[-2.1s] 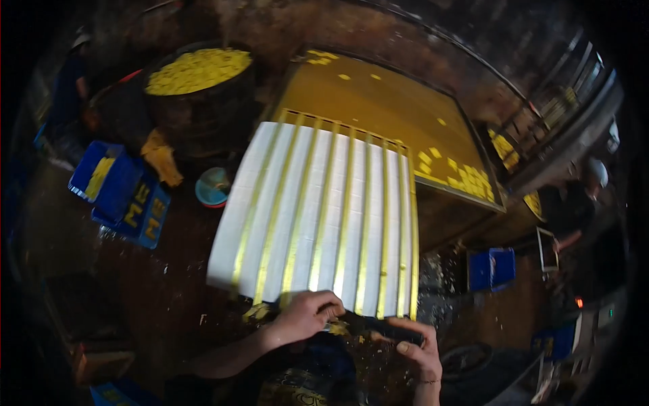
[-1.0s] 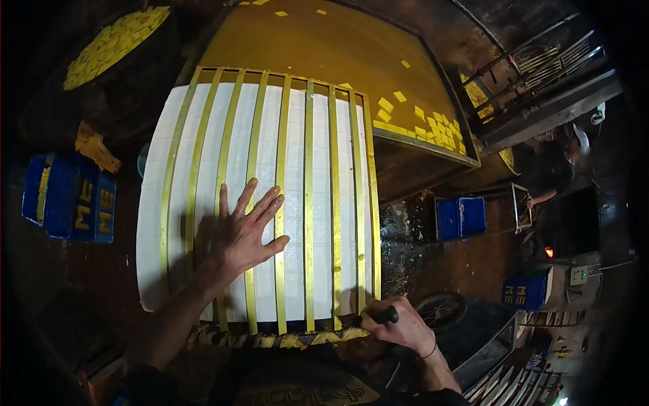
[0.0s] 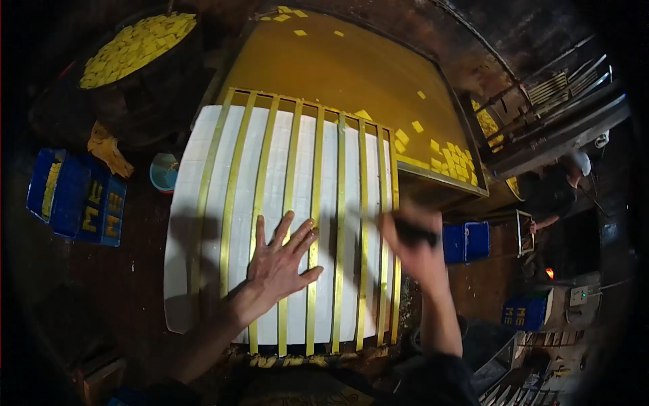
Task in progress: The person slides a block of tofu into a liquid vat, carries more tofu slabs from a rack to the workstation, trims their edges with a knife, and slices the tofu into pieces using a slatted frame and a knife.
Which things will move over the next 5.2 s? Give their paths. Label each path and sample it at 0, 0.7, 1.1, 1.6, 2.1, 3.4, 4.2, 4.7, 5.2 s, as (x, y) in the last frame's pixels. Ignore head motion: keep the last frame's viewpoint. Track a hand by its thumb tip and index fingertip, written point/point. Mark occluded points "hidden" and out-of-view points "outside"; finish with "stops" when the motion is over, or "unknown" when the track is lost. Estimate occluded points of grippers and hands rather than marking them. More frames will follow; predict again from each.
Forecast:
black-handled knife: (396, 226) (363, 310) (327, 119) (328, 198) (288, 314) (241, 87) (209, 85) (180, 351) (338, 109)
yellow slatted frame: (309, 213) (298, 214) (281, 204) (264, 207) (257, 211) (222, 197) (214, 202) (193, 259) (256, 229)
left hand: (320, 267)/(316, 228) (311, 255)/(312, 227) (305, 252)/(307, 222) (234, 211)/(228, 179) (205, 205)/(201, 178) (202, 207)/(200, 179) (202, 208)/(199, 180) (184, 350)/(141, 293) (223, 365)/(222, 352)
right hand: (376, 221)/(381, 222) (350, 302)/(353, 300) (316, 127)/(321, 125) (310, 192)/(309, 189) (279, 311)/(289, 312) (235, 87)/(240, 85) (202, 86)/(207, 84) (170, 343)/(176, 342) (337, 116)/(337, 109)

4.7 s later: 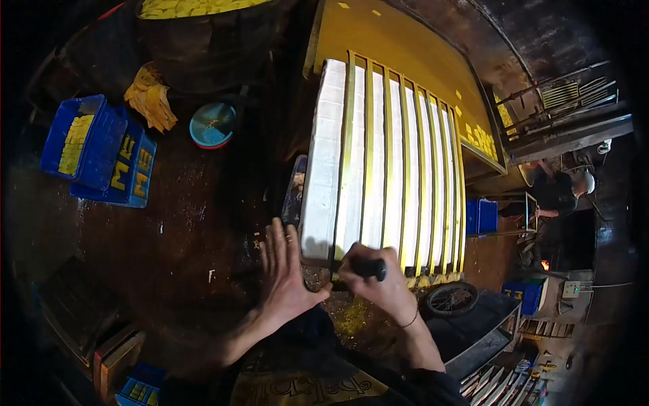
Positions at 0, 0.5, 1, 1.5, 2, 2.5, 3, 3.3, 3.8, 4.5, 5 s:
black-handled knife: (357, 267) (431, 88) (511, 60) (289, 288) (327, 261) (431, 256) (535, 240) (555, 195) (491, 138) (446, 113) (448, 114)
yellow slatted frame: (404, 167) (402, 161) (444, 136) (240, 280) (275, 259) stops
yellow slatted frame with wrapped end: hidden hidden hidden (368, 267) (368, 267) (409, 264) (549, 256) (568, 223) (506, 160) (439, 142) (423, 144)
left hand: (327, 279)/(287, 219) (347, 295)/(340, 284) (326, 295)/(331, 290) (232, 349)/(227, 344) (282, 386)/(280, 384) (305, 365)/(297, 361) (469, 292)/(463, 284) (486, 255)/(481, 255) (446, 242)/(435, 241) (425, 242)/(419, 247) (419, 243)/(412, 251)
right hand: (343, 263)/(351, 259) (432, 93)/(429, 88) (498, 63)/(498, 66) (277, 283)/(283, 270) (319, 257)/(322, 251) (394, 251)/(396, 246) (545, 220)/(541, 225) (553, 187)/(552, 181) (486, 144)/(480, 132) (446, 120)/(435, 111) (447, 120)/(438, 111)

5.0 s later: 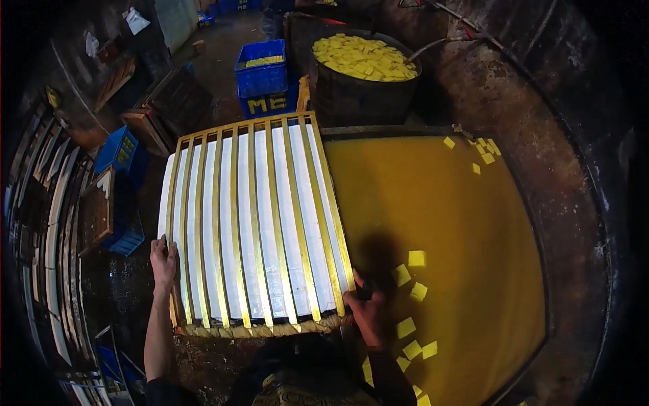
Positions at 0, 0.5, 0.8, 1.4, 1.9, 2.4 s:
black-handled knife: (362, 294) (362, 294) (368, 291) (365, 292) (270, 312) (290, 105)
yellow slatted frame with wrapped end: (251, 218) (243, 219) (231, 227) (223, 231) (197, 227) (220, 201)
left hand: (172, 243)/(167, 236) (161, 279)/(152, 272) (176, 323)/(174, 323) (180, 323)/(177, 319) (238, 308)/(244, 296) (248, 250)/(233, 209)
right hand: (346, 292)/(354, 274) (347, 293)/(354, 273) (349, 293)/(354, 272) (352, 290)/(356, 276) (270, 302)/(264, 298) (280, 102)/(287, 103)

